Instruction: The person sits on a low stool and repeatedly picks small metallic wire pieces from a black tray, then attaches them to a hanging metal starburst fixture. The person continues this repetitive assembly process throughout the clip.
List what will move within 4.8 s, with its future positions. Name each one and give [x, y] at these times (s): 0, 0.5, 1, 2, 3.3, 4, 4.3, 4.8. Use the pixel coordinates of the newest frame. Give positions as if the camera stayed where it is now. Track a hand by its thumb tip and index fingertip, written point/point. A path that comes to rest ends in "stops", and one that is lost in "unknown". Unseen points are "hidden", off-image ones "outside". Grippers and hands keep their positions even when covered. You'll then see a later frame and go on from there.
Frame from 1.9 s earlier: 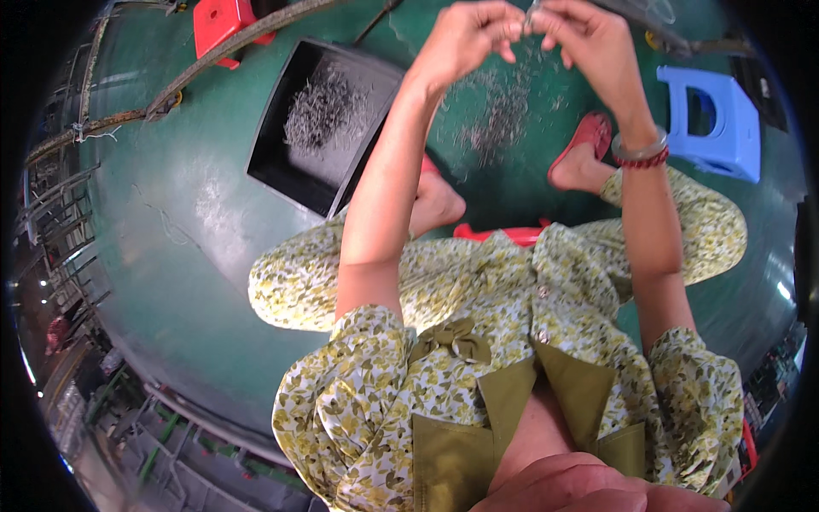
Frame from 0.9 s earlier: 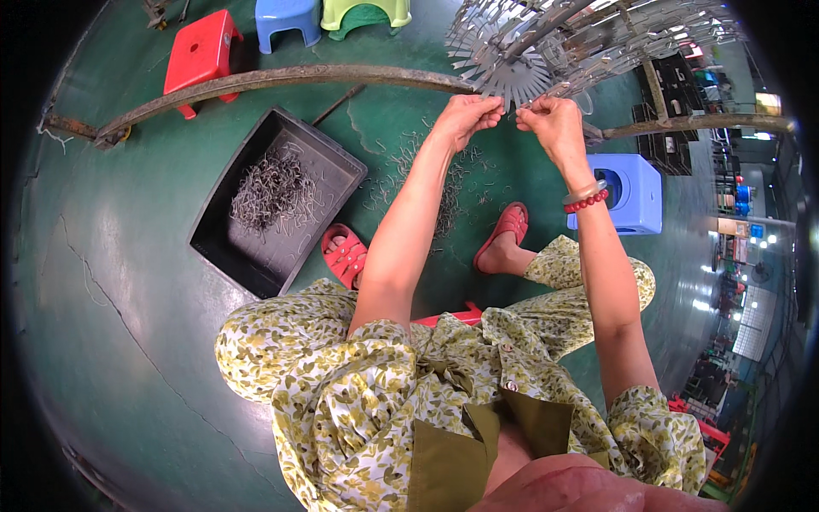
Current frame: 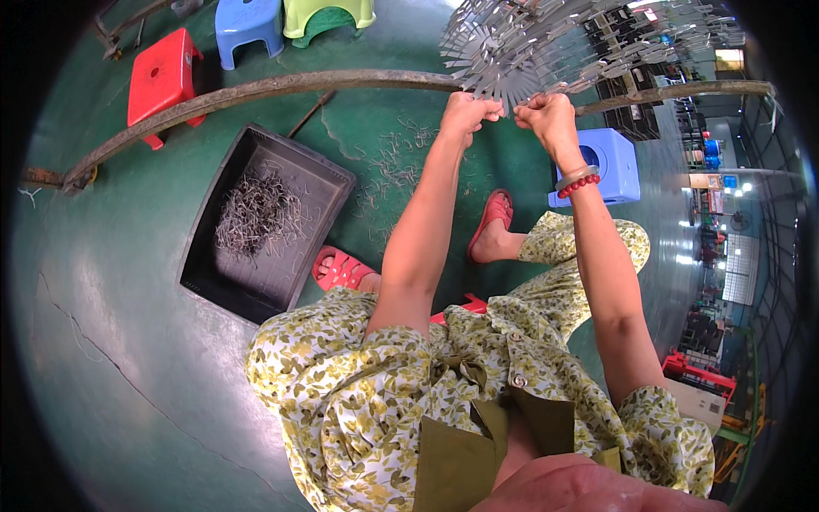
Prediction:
metal starburst fixture: [496, 61] [496, 61] [489, 66] [482, 60] [464, 41] [451, 53] stops
chain of linked metal pieces: hidden hidden hidden hidden [471, 37] [483, 52] [476, 59] [459, 80]
left hand: [501, 105]/[498, 107] [495, 106]/[493, 104] [487, 106]/[486, 104] [472, 99]/[472, 98] [440, 90]/[442, 97] [444, 118]/[439, 121] [458, 99]/[448, 87] [455, 96]/[458, 98]
right hand: [517, 108]/[524, 115] [512, 107]/[521, 113] [508, 105]/[515, 106] [499, 102]/[499, 88] [465, 53]/[470, 48] [486, 63]/[477, 60] [483, 61]/[474, 57] [464, 89]/[464, 83]

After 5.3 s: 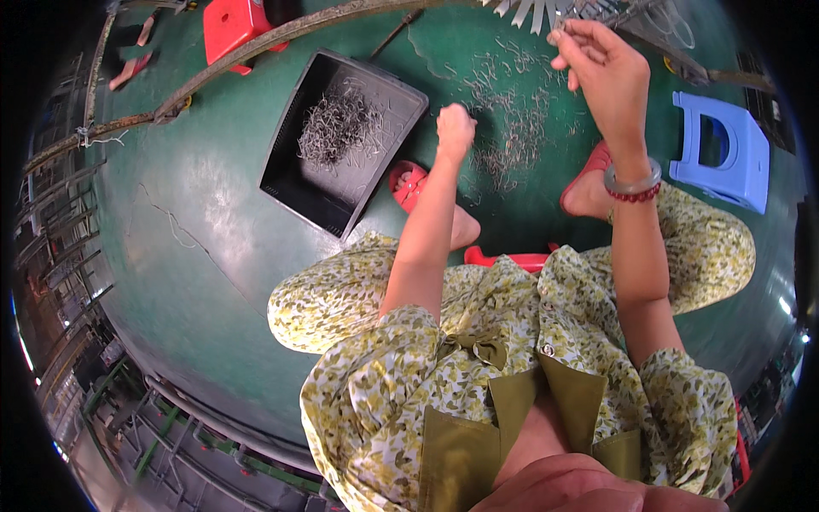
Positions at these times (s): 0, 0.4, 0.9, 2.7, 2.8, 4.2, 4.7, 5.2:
small wire hook: hidden hidden [484, 105] [562, 15] [561, 15] [571, 24] [558, 21] [575, 34]
chain of linked metal pieces: [563, 26] [572, 12] [582, 9] outside outside [596, 2] [612, 24] [620, 40]
left hand: [475, 121]/[469, 124] [478, 126]/[477, 117] [492, 117]/[490, 111] [539, 5]/[549, 12] [540, 5]/[550, 12] [564, 18]/[567, 22] [548, 17]/[553, 21] [566, 29]/[573, 31]
right hand: [562, 35]/[562, 26] [565, 25]/[569, 20] [571, 14]/[573, 12] [575, 17]/[580, 18] [573, 16]/[579, 18] [576, 20]/[583, 23] [586, 51]/[590, 52] [604, 50]/[608, 56]

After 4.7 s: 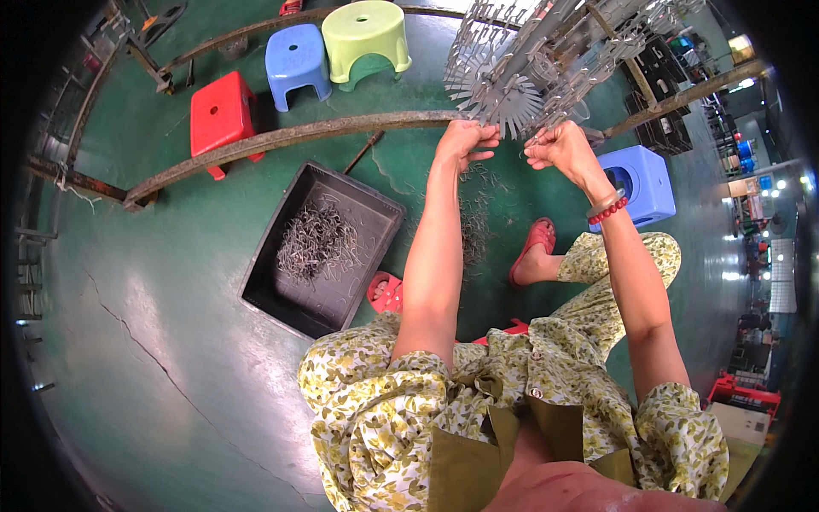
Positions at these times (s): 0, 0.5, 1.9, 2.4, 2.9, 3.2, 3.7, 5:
metal starburst fixture: [496, 90] [496, 90] [496, 90] [496, 90] [496, 90] [498, 89] [485, 85] [517, 97]
small wire hook: [500, 131] [512, 138] [528, 145] [525, 145] hidden hidden hidden hidden
chain of linked metal pieces: hidden hidden hidden hidden hidden hidden [470, 106] [515, 125]
left hand: [494, 128]/[496, 131] [505, 136]/[510, 136] [523, 145]/[524, 142] [519, 145]/[522, 142] [511, 149]/[510, 155] [500, 123]/[482, 110] [473, 122]/[462, 117] [508, 144]/[504, 138]
right hand: [530, 151]/[531, 150] [539, 146]/[541, 150] [541, 143]/[545, 143] [538, 140]/[543, 143] [547, 160]/[547, 148] [550, 170]/[548, 159] [538, 176]/[533, 168] [518, 144]/[517, 135]

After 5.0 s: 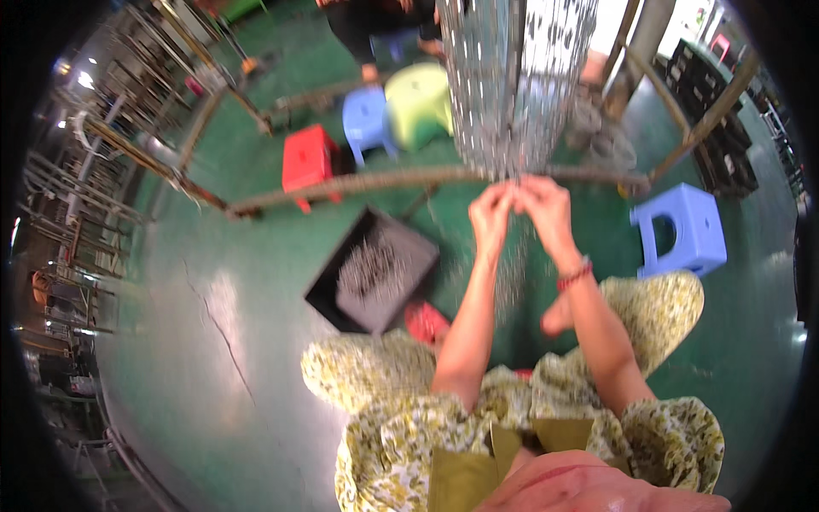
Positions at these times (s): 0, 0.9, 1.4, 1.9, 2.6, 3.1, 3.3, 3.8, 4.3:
small wire hook: hidden hidden hidden hidden [366, 293] [396, 280] [465, 221] [520, 195] [530, 200]
chain of linked metal pieces: [517, 174] [533, 164] [542, 178] [540, 176] [539, 178] [548, 180] [532, 184] [536, 174] [548, 173]
left hand: [511, 192]/[511, 187] [459, 223]/[455, 221] [537, 203]/[534, 192] [401, 249]/[399, 248] [378, 302]/[374, 303] [390, 282]/[390, 279] [460, 232]/[462, 228] [514, 205]/[515, 199] [525, 209]/[525, 202]
right hand: [518, 192]/[520, 184] [528, 170]/[531, 168] [550, 187]/[548, 182] [542, 183]/[542, 176] [538, 185]/[540, 179] [543, 190]/[546, 182] [532, 191]/[531, 186] [529, 191]/[528, 188] [540, 195]/[539, 192]

